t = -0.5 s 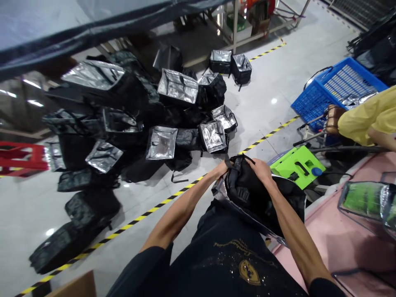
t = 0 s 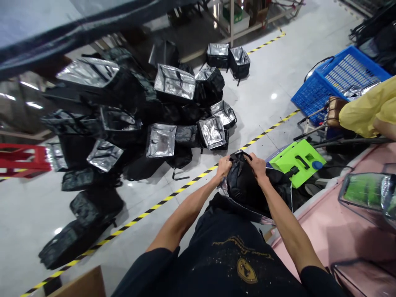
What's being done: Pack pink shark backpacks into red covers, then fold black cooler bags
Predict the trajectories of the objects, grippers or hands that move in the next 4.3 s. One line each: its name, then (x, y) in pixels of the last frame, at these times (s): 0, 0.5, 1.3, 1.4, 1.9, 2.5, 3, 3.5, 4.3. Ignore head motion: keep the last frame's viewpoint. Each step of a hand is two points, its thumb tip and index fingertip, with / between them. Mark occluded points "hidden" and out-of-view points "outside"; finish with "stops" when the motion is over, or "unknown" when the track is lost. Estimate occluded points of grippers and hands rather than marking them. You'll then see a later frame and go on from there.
black cooler bag with silver lining: (255, 190) (256, 188) (224, 253) (222, 255) (230, 216) (224, 187) (228, 192) (229, 183) (245, 187)
left hand: (231, 160)/(232, 164) (230, 160)/(227, 146) (211, 224)/(215, 216) (212, 229)/(216, 225) (217, 208)/(227, 202) (227, 174)/(228, 155) (222, 178)/(220, 159) (219, 178)/(214, 158) (220, 186)/(217, 167)
right hand: (244, 156)/(249, 159) (283, 201)/(289, 197) (271, 256)/(257, 250) (273, 252)/(262, 250) (258, 207)/(256, 199) (239, 151)/(238, 157) (248, 193)/(254, 176) (251, 178)/(251, 167) (280, 179)/(277, 166)

